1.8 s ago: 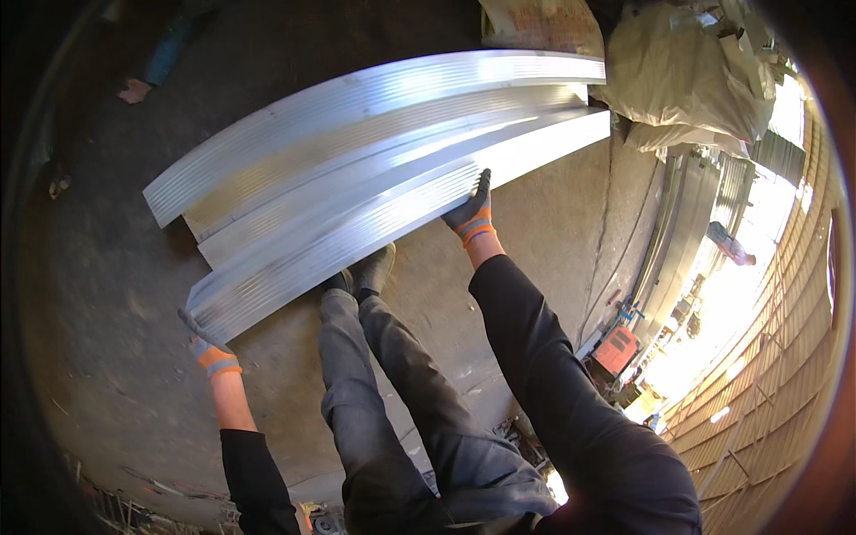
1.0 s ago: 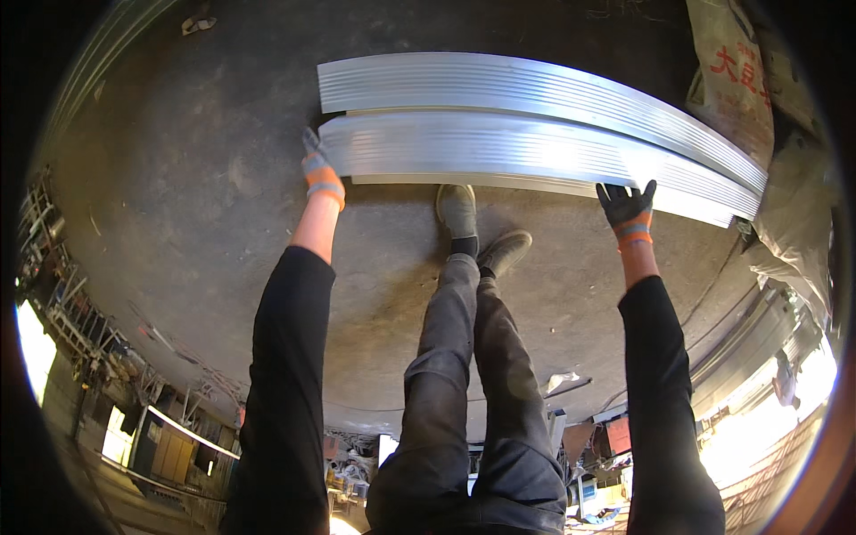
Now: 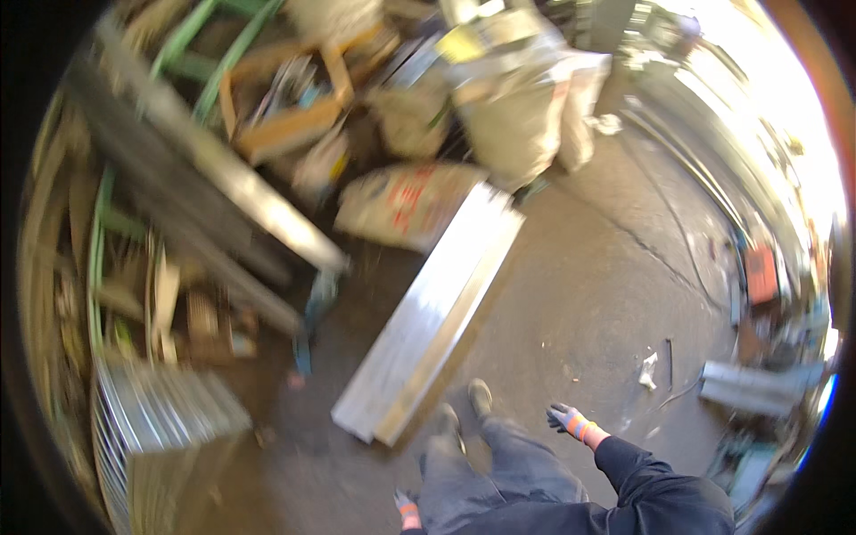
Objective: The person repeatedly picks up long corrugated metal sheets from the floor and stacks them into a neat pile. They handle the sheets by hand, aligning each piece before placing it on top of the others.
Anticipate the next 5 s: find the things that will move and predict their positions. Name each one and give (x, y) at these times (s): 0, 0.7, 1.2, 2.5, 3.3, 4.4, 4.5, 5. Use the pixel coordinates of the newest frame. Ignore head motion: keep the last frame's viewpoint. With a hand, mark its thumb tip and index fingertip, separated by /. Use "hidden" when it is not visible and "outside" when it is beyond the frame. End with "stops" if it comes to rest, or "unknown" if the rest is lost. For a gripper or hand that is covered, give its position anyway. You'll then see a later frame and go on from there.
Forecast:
long ribbed silver metal tube: hidden (748, 370) (748, 370) (748, 370) (753, 382) (813, 380) (810, 399) (764, 466)
left hand: (414, 482)/(397, 479) (521, 414)/(513, 406) (644, 457)/(642, 441) (762, 414)/(763, 402) (772, 387)/(776, 372) unknown
right hand: (547, 414)/(549, 407) (555, 532)/(547, 534) outside (724, 491)/(720, 492) (771, 445)/(766, 448) unknown

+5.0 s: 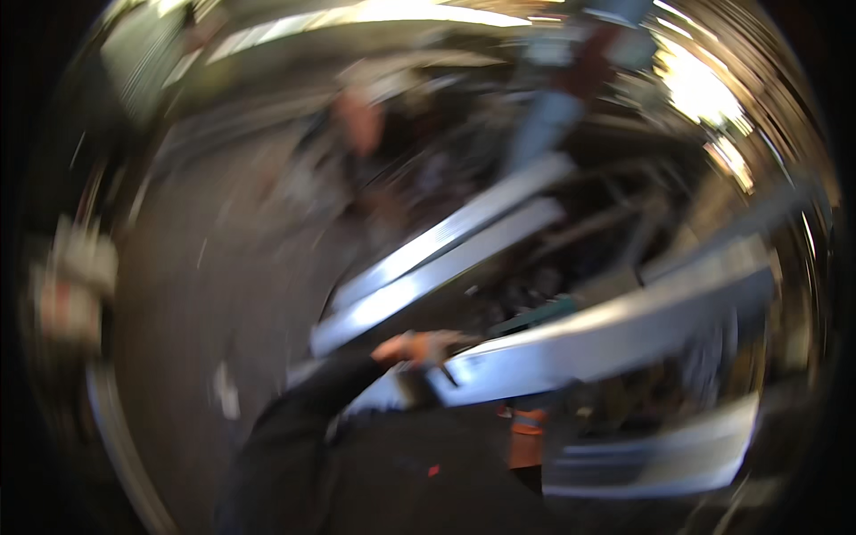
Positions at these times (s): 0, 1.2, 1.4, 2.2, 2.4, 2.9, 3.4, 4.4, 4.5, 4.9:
long ribbed silver metal tube: (535, 358) (521, 396) (531, 387) (524, 397) (518, 395) (507, 388) (528, 361) (469, 287) (470, 284) (526, 343)
left hand: (454, 382)/(481, 343) (499, 410)/(513, 383) (502, 412)/(511, 393) (497, 418)/(505, 397) (484, 422)/(497, 400) (454, 434)/(463, 395) (396, 408)/(398, 397) (383, 435)/(376, 417) (386, 442)/(378, 419) (460, 437)/(470, 388)
right hand: (548, 372)/(543, 354) (612, 350)/(637, 358) (612, 335)/(637, 332) (610, 342)/(632, 340) (603, 343)/(625, 342) (595, 370)/(587, 365) (560, 369)/(550, 349) (501, 312)/(481, 299) (515, 310)/(495, 296) (615, 326)/(621, 330)

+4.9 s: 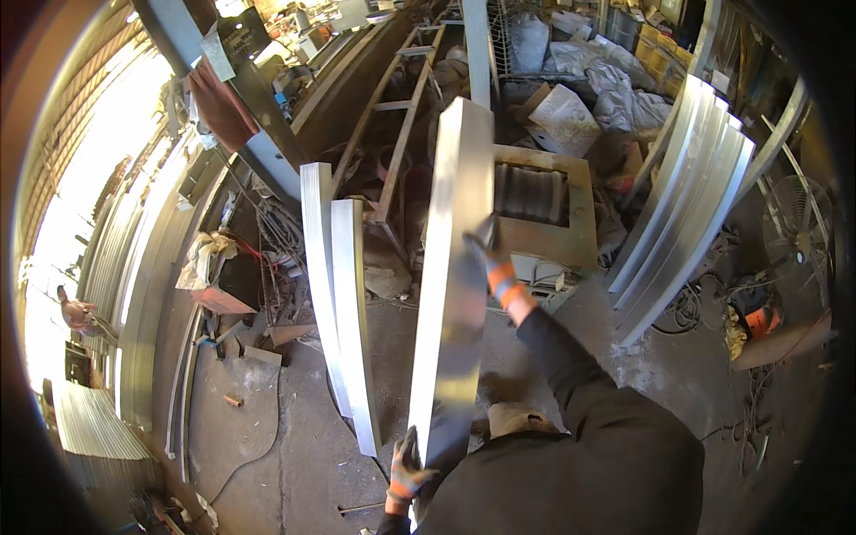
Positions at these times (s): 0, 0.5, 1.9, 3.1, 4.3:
long ribbed silver metal tube: (451, 314) (496, 308) (466, 454) hidden outside
left hand: (441, 473)/(410, 432) (468, 409)/(460, 374) outside unknown
right hand: (462, 243)/(481, 228) (494, 212)/(508, 189) (481, 350)/(511, 299) unknown

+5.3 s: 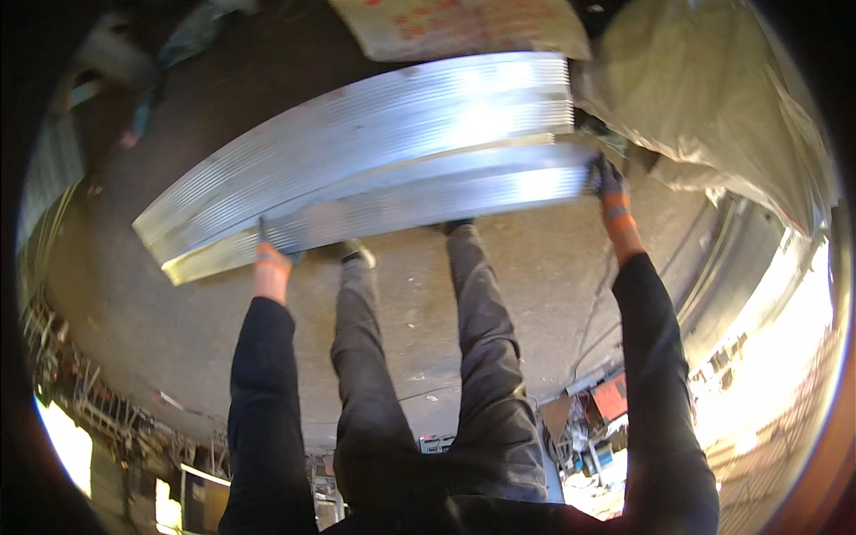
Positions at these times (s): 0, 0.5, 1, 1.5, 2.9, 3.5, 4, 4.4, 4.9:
long ribbed silver metal tube: (388, 203) (399, 190) (486, 467) stops
long ribbed silver metal tube: (529, 437) (529, 437) (529, 437) (529, 437) (529, 437) (529, 437) (529, 437) (529, 437) (532, 487)
left hand: (260, 228)/(277, 217) (284, 233)/(303, 241) (340, 306)/(310, 267) (460, 433)/(461, 406) (457, 495)/(460, 488) (483, 483)/(483, 477) (517, 476)/(519, 469) (507, 485)/(510, 482) (512, 482)/(515, 476)
right hand: (604, 162)/(595, 161) (599, 198)/(601, 181) (484, 411)/(485, 399) (356, 445)/(353, 433) (404, 471)/(405, 466) (443, 483)/(440, 480) (496, 493)/(495, 489) (524, 493)/(525, 493) (534, 495)/(535, 493)

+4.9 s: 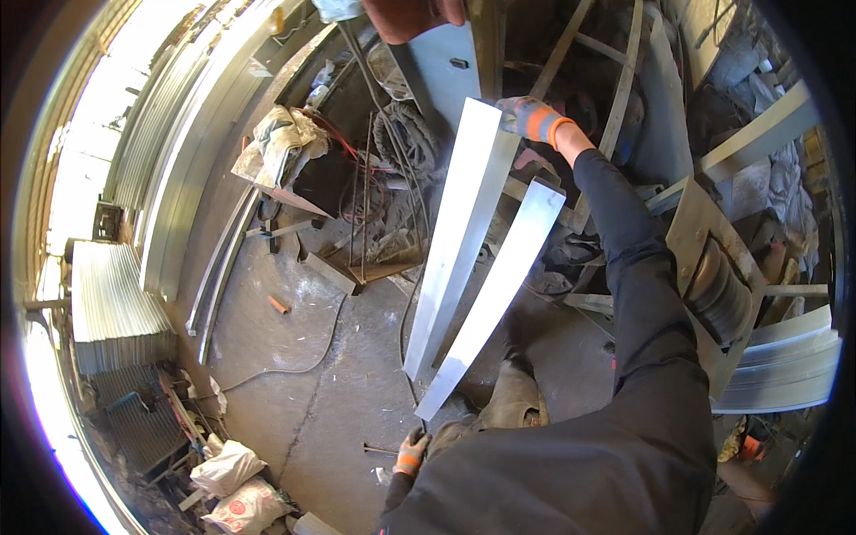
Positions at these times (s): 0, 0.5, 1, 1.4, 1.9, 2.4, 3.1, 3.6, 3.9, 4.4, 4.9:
long ribbed silver metal tube: (457, 238) (364, 315) (400, 311) (375, 343) (220, 508) (262, 503) (331, 486) (320, 480) (314, 507) outside outside
long ribbed silver metal tube: (495, 297) (495, 297) (495, 297) (495, 297) (495, 297) (495, 297) (496, 305) (495, 320) (482, 369) (434, 437) (398, 439)
left hand: (428, 437)/(422, 429) (396, 437)/(394, 433) (428, 462)/(431, 462) (363, 435)/(360, 427) (248, 518)/(183, 500) outside outside outside unknown
right hand: (497, 120)/(497, 110) (328, 180)/(332, 139) (347, 170)/(350, 136) (271, 236)/(282, 207) (174, 494)/(158, 471) (551, 176)/(546, 160) (543, 188)/(551, 183) (536, 255)/(534, 253) (527, 383)/(515, 380) outside/(404, 509) outside

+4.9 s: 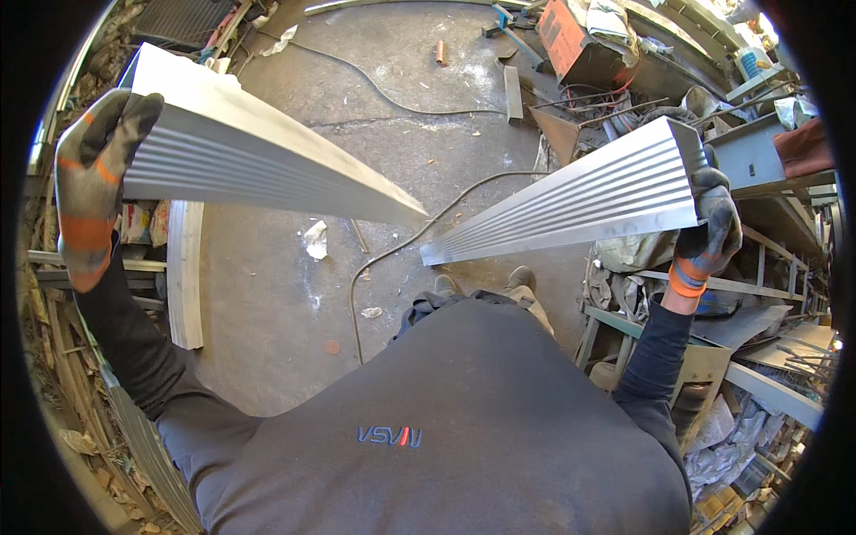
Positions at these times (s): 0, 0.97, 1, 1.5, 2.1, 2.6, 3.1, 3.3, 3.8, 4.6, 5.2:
long ribbed silver metal tube: (274, 160) (227, 305) (227, 309) (262, 346) (187, 411) (207, 396) (200, 288) (216, 283) (233, 297) (175, 302) (149, 260)
long ribbed silver metal tube: (568, 207) (452, 206) (445, 202) (362, 251) (349, 289) (331, 227) (266, 208) (249, 253) (245, 275) (220, 273) (185, 245)
left hand: (137, 114)/(140, 90) (182, 297)/(176, 281) (185, 306)/(180, 290) (241, 356)/(151, 295) (263, 453)/(259, 415) (168, 348)/(168, 337) (125, 249)/(130, 236) (109, 261)/(112, 253) (114, 273)/(117, 271) (107, 319)/(110, 322) (120, 340)/(125, 341)
right hand: (726, 206)/(699, 188) (447, 267)/(460, 212) (424, 258)/(438, 217) (317, 340)/(335, 288) (266, 412)/(275, 375) (376, 270)/(363, 255) (328, 305)/(323, 314) (321, 291)/(310, 294) (301, 311)/(289, 300) (238, 266)/(237, 265) (176, 232)/(179, 235)

